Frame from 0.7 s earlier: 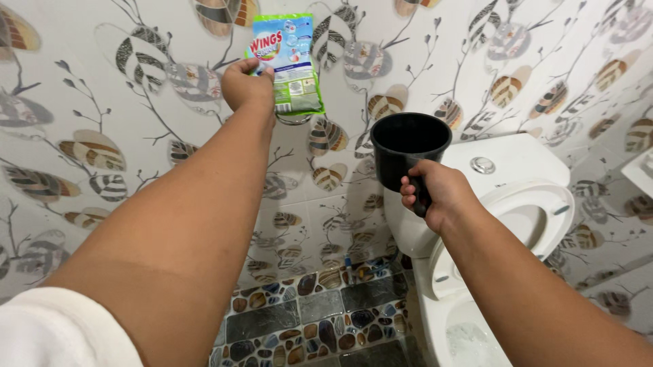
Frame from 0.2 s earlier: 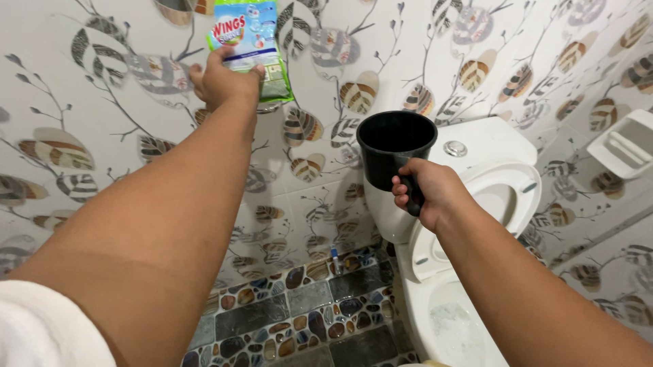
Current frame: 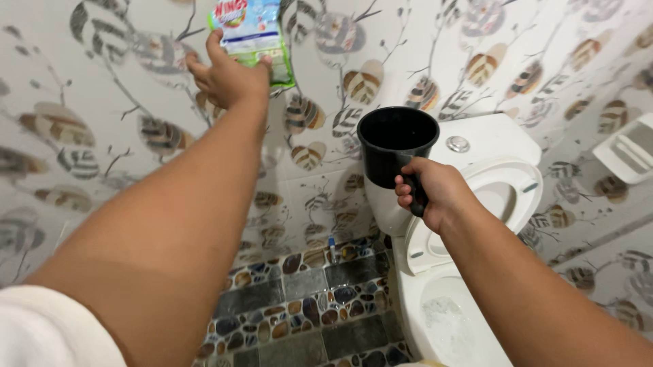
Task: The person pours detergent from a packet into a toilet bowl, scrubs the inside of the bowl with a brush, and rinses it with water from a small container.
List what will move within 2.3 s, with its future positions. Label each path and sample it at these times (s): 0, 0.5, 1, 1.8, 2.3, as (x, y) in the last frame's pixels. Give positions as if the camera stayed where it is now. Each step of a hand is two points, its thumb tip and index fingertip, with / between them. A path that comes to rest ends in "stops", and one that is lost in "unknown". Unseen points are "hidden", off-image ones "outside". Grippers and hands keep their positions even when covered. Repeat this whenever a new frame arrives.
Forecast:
small black water dipper with handle: (398, 144) (305, 270) outside outside outside
left hand: (266, 59)/(217, 32) (200, 299)/(152, 307) outside unknown
right hand: (407, 169)/(408, 172) (338, 283)/(345, 292) outside outside outside

